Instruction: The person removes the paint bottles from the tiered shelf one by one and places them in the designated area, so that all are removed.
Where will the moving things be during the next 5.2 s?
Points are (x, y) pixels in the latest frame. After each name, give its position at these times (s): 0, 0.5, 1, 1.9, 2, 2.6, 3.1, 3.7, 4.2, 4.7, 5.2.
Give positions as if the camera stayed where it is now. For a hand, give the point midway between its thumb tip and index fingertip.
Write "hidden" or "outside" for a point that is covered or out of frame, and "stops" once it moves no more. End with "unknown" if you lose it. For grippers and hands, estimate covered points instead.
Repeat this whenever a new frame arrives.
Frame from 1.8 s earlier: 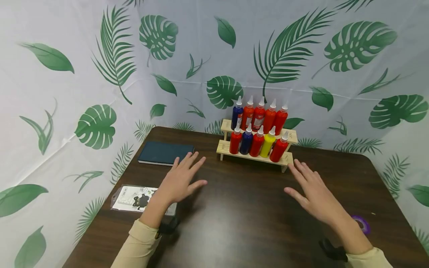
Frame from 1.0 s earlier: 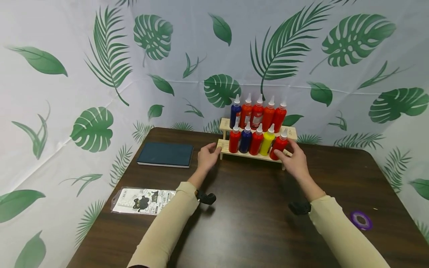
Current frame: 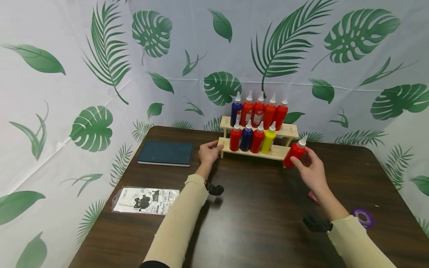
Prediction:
red paint bottle: (295, 153) (291, 171) stops
yellow paint bottle: (268, 139) (268, 139) (268, 139) (268, 139) (268, 138) (272, 137) (304, 130) (306, 172) (296, 181) stops
right hand: (297, 150) (294, 169) (294, 163) (270, 136) (270, 136) (274, 134) (308, 126) (310, 168) (301, 177) (298, 177) (307, 166)

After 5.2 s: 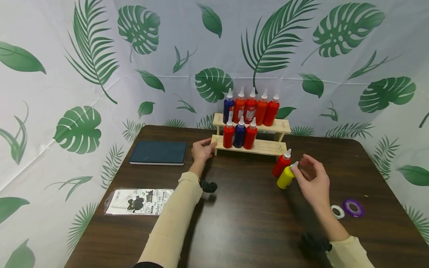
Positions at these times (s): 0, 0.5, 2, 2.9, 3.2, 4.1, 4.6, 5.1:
red paint bottle: (250, 136) (250, 136) (268, 185) (294, 189) stops
right hand: (299, 160) (264, 133) (271, 181) (299, 187) (299, 186) (265, 151) (246, 130) (244, 129)

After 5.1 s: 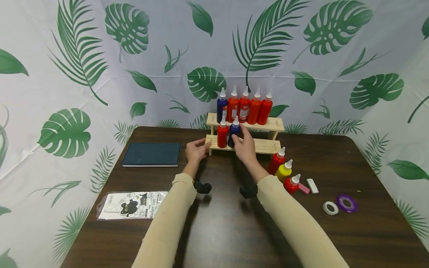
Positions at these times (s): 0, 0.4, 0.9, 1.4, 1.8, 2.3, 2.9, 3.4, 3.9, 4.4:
dark blue paint bottle: (234, 133) (239, 139) (256, 187) (293, 203) (300, 200) stops
right hand: (238, 128) (243, 136) (262, 184) (298, 201) (305, 198) (304, 201) (304, 198) (278, 172) (232, 138) (224, 129)

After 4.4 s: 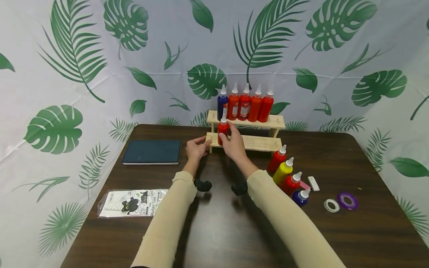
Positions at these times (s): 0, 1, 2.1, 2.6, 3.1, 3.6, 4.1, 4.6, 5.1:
red paint bottle: (223, 131) (258, 161) (262, 162) stops
red paint bottle: (266, 107) (266, 107) (266, 107) (266, 107) (266, 107) (266, 107) (266, 108) (274, 112) (269, 158)
right hand: (225, 127) (261, 157) (266, 158) (270, 139) (277, 104) (269, 100) (270, 100) (278, 104) (272, 150)

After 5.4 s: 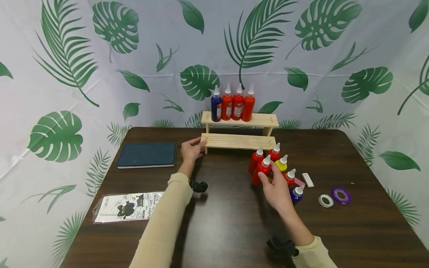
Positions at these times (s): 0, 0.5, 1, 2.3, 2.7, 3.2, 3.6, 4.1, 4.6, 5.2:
orange-red paint bottle: (248, 106) (248, 106) (248, 106) (248, 106) (248, 105) (250, 107) (260, 104) (271, 151) (266, 184) (266, 186)
right hand: (265, 165) (265, 169) (267, 168) (257, 100) (251, 97) (255, 98) (264, 97) (276, 145) (270, 181) (269, 183)

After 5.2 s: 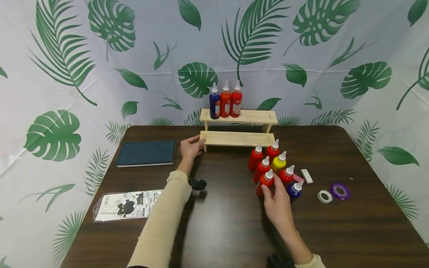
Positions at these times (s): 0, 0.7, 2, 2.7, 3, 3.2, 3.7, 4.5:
red paint bottle with label: (236, 101) (236, 101) (235, 101) (237, 107) (236, 122) (233, 142) (237, 158) (242, 159)
right hand: (268, 180) (270, 165) (239, 96) (241, 102) (239, 118) (236, 138) (240, 157) (244, 156)

